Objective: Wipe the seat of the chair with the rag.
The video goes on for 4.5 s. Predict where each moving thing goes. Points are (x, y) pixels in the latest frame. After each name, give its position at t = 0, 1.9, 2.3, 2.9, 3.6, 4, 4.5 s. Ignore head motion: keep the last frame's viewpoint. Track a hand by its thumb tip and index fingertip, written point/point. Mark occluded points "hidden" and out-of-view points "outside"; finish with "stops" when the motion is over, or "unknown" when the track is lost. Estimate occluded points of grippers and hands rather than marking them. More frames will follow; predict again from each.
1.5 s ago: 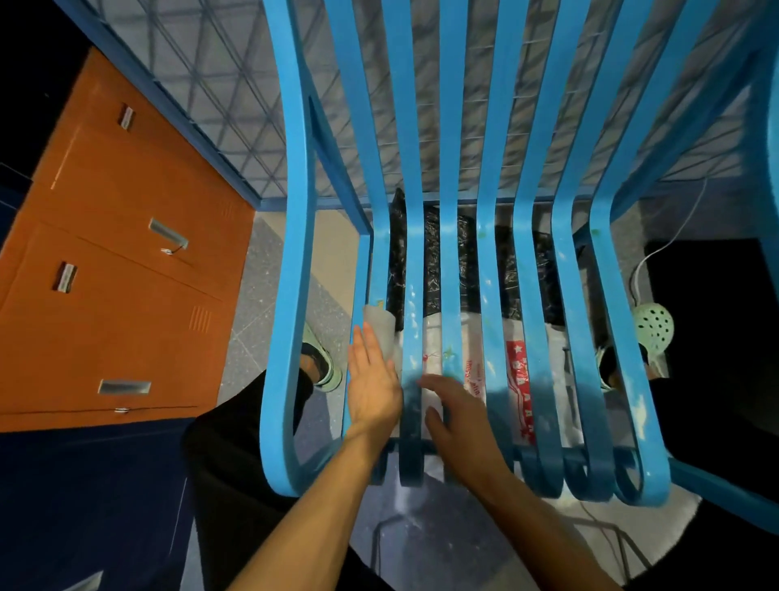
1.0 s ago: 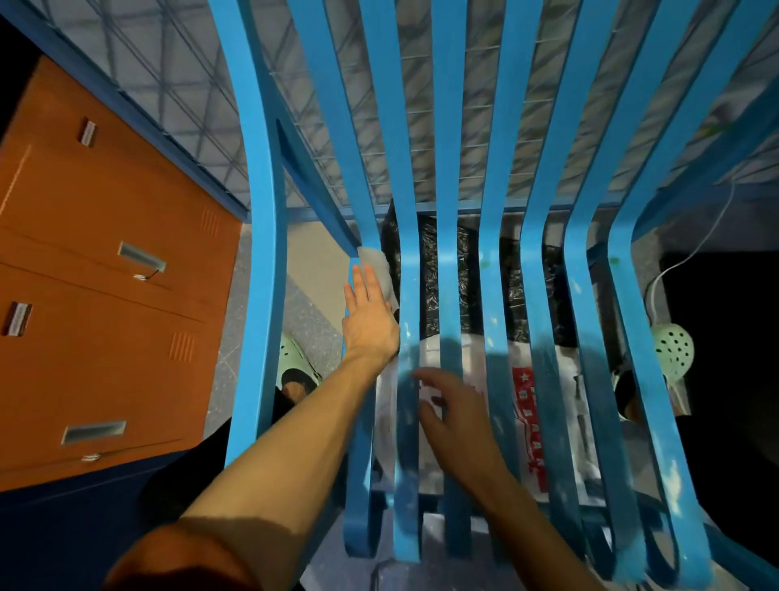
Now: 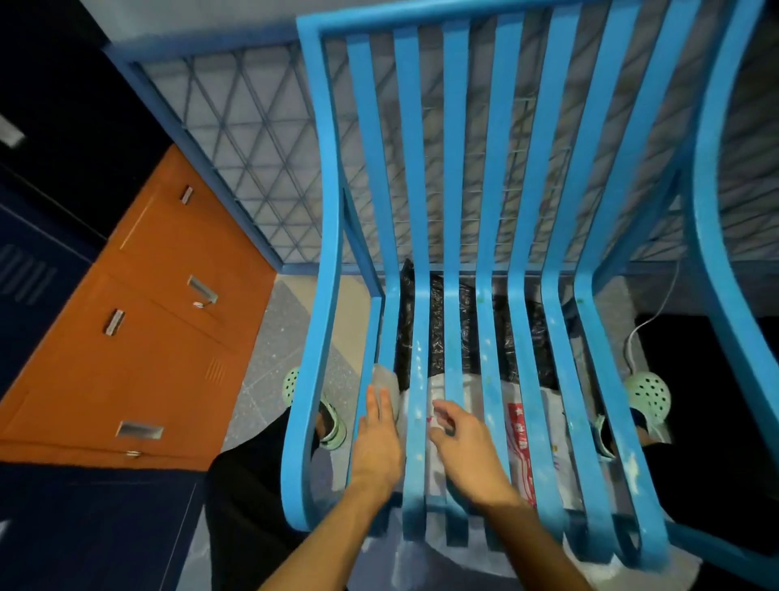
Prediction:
gray rag: (386, 385) (380, 337) (380, 287) (361, 419) (416, 445) (426, 472) (450, 488)
left hand: (384, 433)/(374, 385) (348, 396)/(368, 391) (356, 380)/(371, 377) (357, 444)/(360, 429) (404, 438)/(409, 427) (415, 442)/(429, 445) (408, 434)/(408, 439)
right hand: (433, 425)/(429, 397) (376, 378)/(378, 346) (405, 321)/(386, 300) (373, 456)/(360, 435) (435, 461)/(427, 421) (440, 444)/(439, 442) (440, 438)/(448, 447)

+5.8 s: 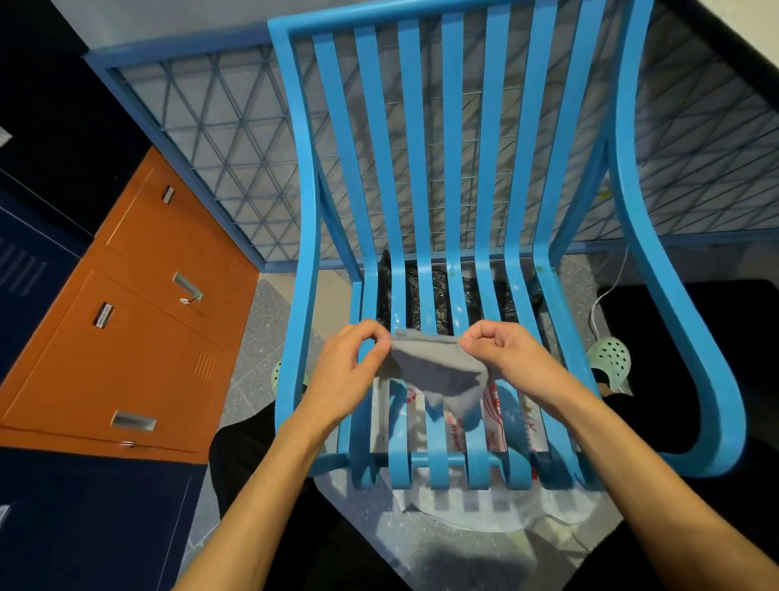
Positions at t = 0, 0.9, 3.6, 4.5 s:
gray rag: (436, 368) (451, 335) (395, 360) (392, 303)
left hand: (387, 337)/(389, 350) (414, 385)/(429, 387) (349, 368)/(366, 375) (356, 365)/(368, 382)
right hand: (459, 340)/(457, 354) (430, 304)/(416, 304) (376, 404)/(389, 368) (378, 329)/(393, 301)

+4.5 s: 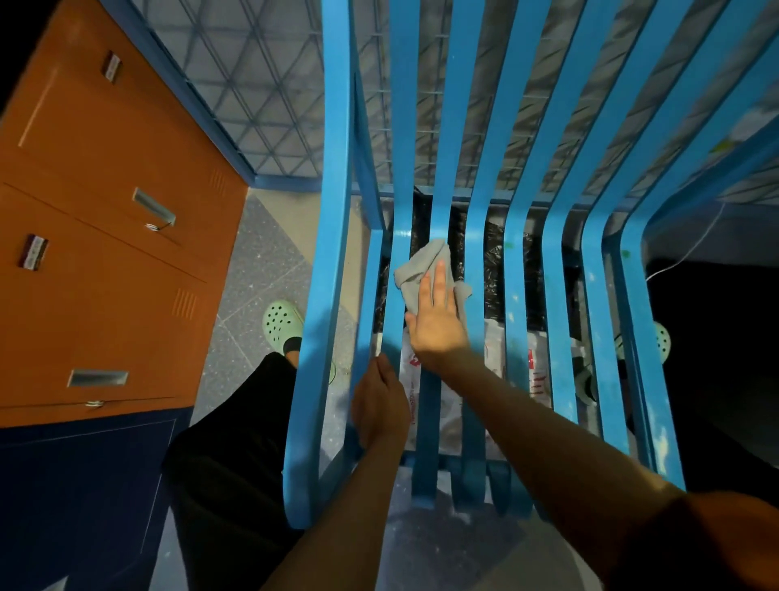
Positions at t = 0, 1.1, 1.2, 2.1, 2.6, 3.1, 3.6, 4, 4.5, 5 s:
gray rag: (428, 275) (432, 289) (433, 269) (433, 242) (430, 256) (430, 348) (429, 397) (430, 314) (434, 239) (425, 299)
right hand: (408, 308)/(430, 272) (418, 332)/(421, 302) (416, 310)/(424, 278) (435, 256)/(451, 233) (440, 253)/(440, 255) (430, 361)/(425, 362) (431, 408)/(422, 409) (438, 324)/(435, 323) (440, 241)/(447, 241) (416, 341)/(434, 299)

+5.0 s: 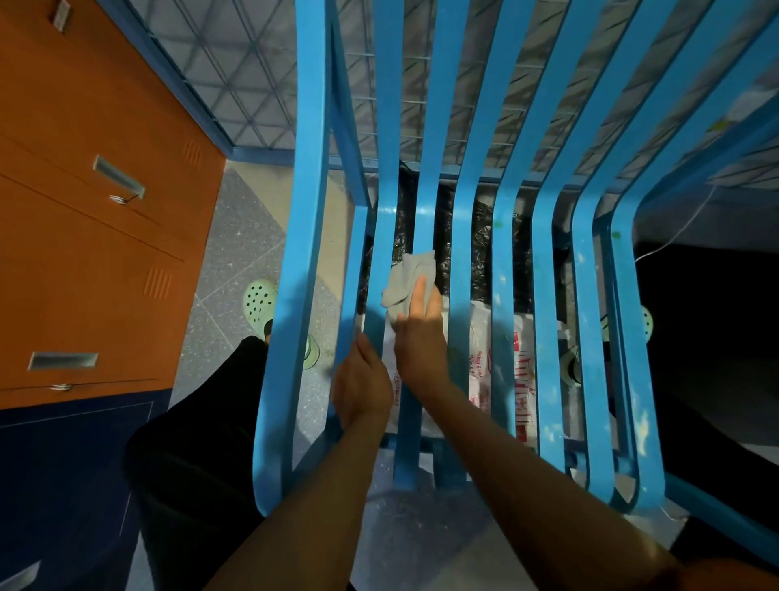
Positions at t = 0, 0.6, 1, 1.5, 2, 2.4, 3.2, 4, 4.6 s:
gray rag: (410, 281) (411, 335) (415, 243) (416, 221) (411, 306) (410, 367) (399, 205) (426, 189) (419, 253)
right hand: (401, 325)/(419, 282) (390, 374)/(429, 330) (410, 282)/(428, 240) (413, 266)/(430, 214) (389, 348)/(408, 308) (392, 402)/(398, 375) (388, 254)/(385, 213) (451, 206)/(432, 188) (435, 296)/(416, 262)

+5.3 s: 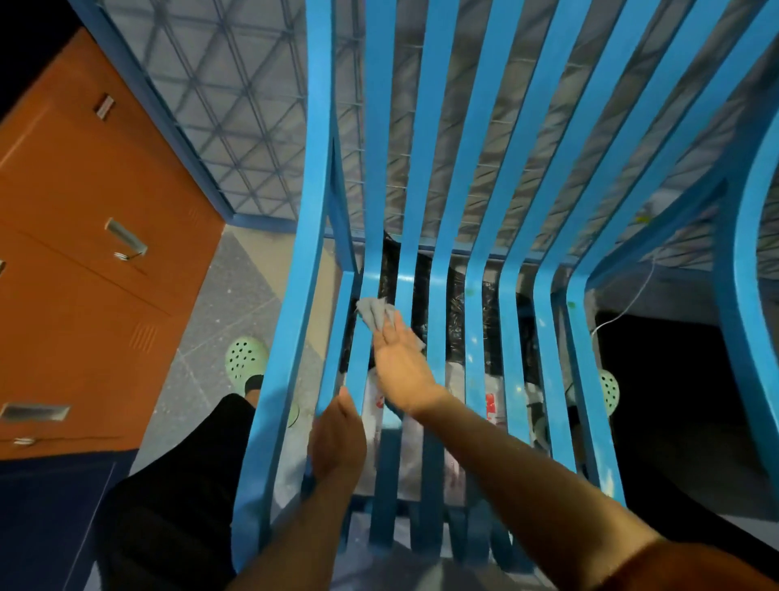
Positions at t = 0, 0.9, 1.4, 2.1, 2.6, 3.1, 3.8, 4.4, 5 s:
gray rag: (385, 322) (404, 310) (413, 296) (403, 458) (455, 454) (434, 476) (431, 472) (430, 369) (430, 387)
left hand: (336, 390)/(352, 410) (339, 389)/(353, 418) (338, 388)/(354, 419) (344, 411)/(347, 417) (374, 432)/(364, 395) (377, 426)/(377, 395) (396, 411)/(399, 380) (393, 415)/(395, 381) (391, 411)/(392, 382)
right hand: (394, 356)/(380, 312) (431, 298)/(429, 275) (400, 311)/(416, 290) (381, 504)/(382, 463) (475, 491)/(453, 446) (420, 529)/(429, 466) (404, 537)/(413, 476) (415, 403)/(414, 364) (404, 428)/(405, 390)

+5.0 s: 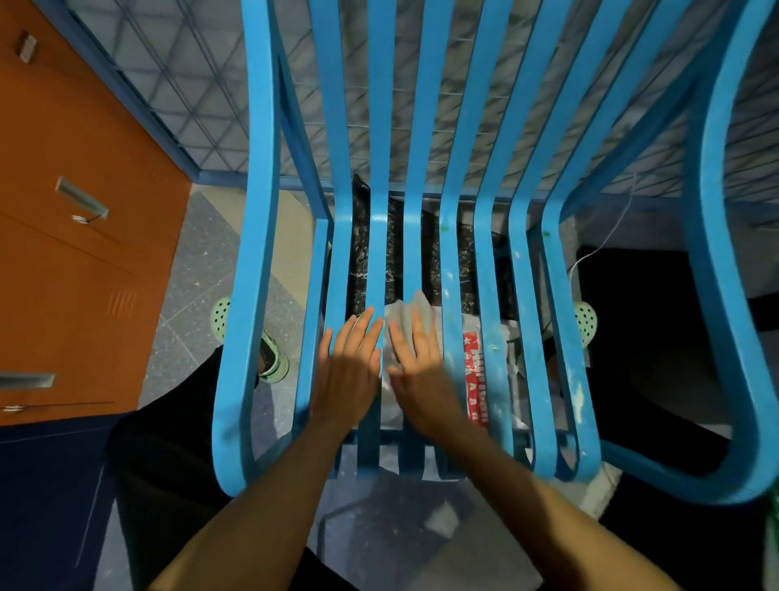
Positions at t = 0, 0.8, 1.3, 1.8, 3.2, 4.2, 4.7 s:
gray rag: (411, 324) (406, 345) (407, 240) (407, 268) (411, 333) (409, 283) (412, 382)
left hand: (374, 350)/(374, 323) (377, 351)/(377, 324) (379, 348)/(380, 324) (377, 350)/(377, 323) (378, 297)/(376, 268) (376, 300)/(374, 272) (385, 352)/(384, 318)
right hand: (388, 364)/(387, 329) (406, 391)/(393, 352) (422, 269)/(403, 234) (416, 299)/(406, 266) (407, 373)/(393, 333) (413, 324)/(406, 289) (412, 439)/(411, 381)

